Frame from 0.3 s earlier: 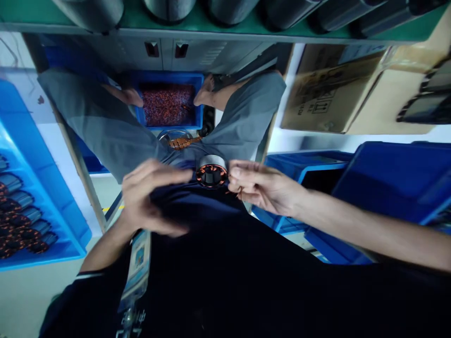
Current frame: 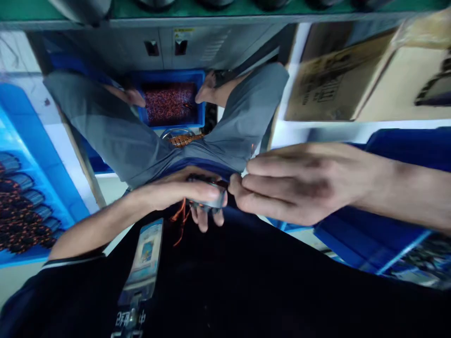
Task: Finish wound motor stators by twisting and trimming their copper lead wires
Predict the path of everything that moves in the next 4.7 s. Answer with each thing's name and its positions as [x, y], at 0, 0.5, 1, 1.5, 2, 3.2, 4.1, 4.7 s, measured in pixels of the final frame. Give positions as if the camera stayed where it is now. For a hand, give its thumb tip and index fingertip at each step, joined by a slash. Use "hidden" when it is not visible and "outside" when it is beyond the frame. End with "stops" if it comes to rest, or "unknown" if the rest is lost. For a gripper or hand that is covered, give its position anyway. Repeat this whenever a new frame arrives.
copper-wound motor stator: [207, 192] [152, 199] [81, 207] outside outside hidden hidden hidden
left hand: [228, 197]/[225, 197] [214, 201]/[233, 197] [64, 205]/[119, 184] outside outside unknown
right hand: [221, 208]/[255, 205] [219, 218]/[233, 214] [123, 174]/[182, 187] unknown

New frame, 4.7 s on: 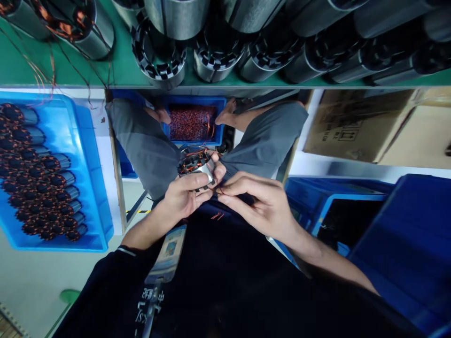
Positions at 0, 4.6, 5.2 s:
copper-wound motor stator: [197, 171] [227, 200] [224, 208]
left hand: [211, 176]/[221, 160] [245, 206]/[239, 196] [243, 217]/[228, 211]
right hand: [214, 205]/[220, 203] [266, 193]/[270, 197] [252, 206]/[271, 218]

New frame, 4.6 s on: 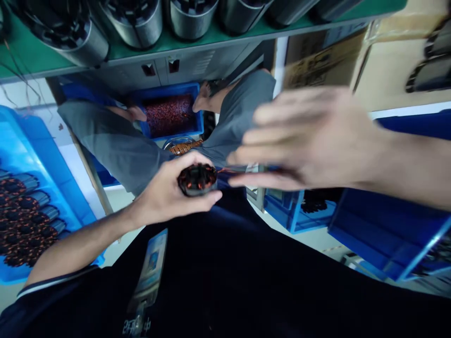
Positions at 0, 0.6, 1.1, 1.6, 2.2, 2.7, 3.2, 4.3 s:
copper-wound motor stator: [197, 179] [194, 188] [189, 204] outside outside stops
copper-wound motor stator: hidden hidden hidden hidden hidden hidden [132, 171] [139, 142]
left hand: [219, 182]/[213, 174] [215, 193]/[204, 191] [201, 216]/[200, 188] outside outside unknown
right hand: [229, 160]/[238, 166] [219, 179]/[243, 187] unknown

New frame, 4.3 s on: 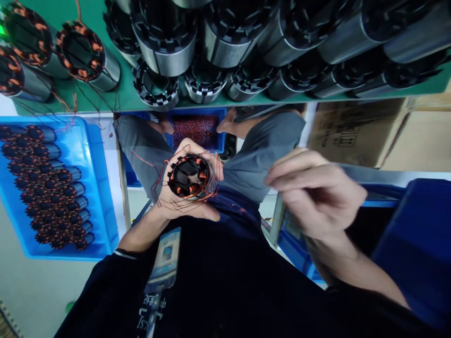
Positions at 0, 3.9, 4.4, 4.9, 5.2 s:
copper-wound motor stator: [190, 176] hidden [195, 174] [198, 182] [215, 190]

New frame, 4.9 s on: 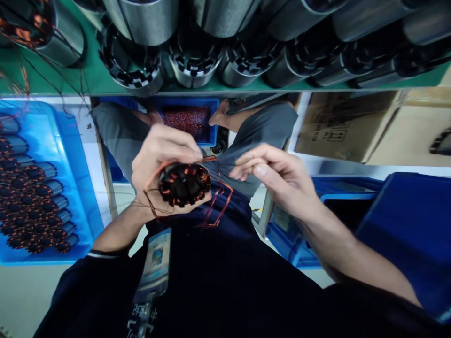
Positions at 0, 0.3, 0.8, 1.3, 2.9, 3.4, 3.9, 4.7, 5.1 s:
copper-wound motor stator: [185, 183] [204, 191] [194, 173] [192, 177] [213, 223] [221, 234] [199, 193] [198, 204] [194, 198]
left hand: [227, 201]/[197, 160] [218, 213]/[213, 168] [210, 178]/[214, 161] [222, 198]/[205, 168] [224, 262]/[227, 182] [226, 266]/[232, 211] [231, 220]/[209, 170] [221, 205]/[209, 185] [202, 193]/[206, 183]
right hand: [237, 174]/[231, 168] [231, 208]/[234, 190] [212, 207]/[220, 197] [209, 202]/[212, 206] [232, 183]/[241, 197] [236, 172]/[242, 184] [245, 222]/[241, 217] [243, 237]/[235, 215] [233, 166]/[229, 159]

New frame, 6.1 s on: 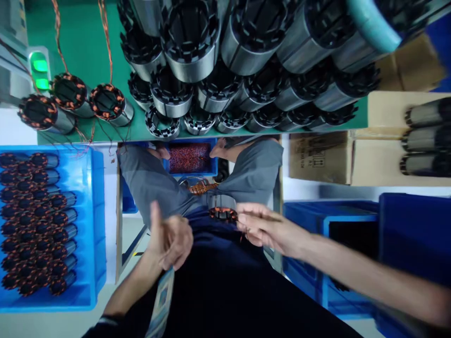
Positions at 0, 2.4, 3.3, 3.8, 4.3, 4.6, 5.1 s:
copper-wound motor stator: [223, 208] [192, 192] [190, 182] [187, 182] [189, 184] [186, 185] [183, 170]
cutting pliers with light blue handles: [373, 23] [385, 170] [248, 173] [229, 207] [227, 208] [225, 207] [196, 174]
left hand: [179, 204]/[198, 240] [203, 197]/[198, 181] [188, 187]/[179, 183] [193, 196]/[180, 187] [192, 199]/[184, 190] [191, 196]/[182, 192] [183, 164]/[178, 167]
right hand: [229, 223]/[239, 226] [356, 201]/[330, 178] [214, 189]/[211, 188] [220, 209]/[202, 195] [217, 212]/[200, 205] [212, 210]/[200, 206] [187, 167]/[193, 181]

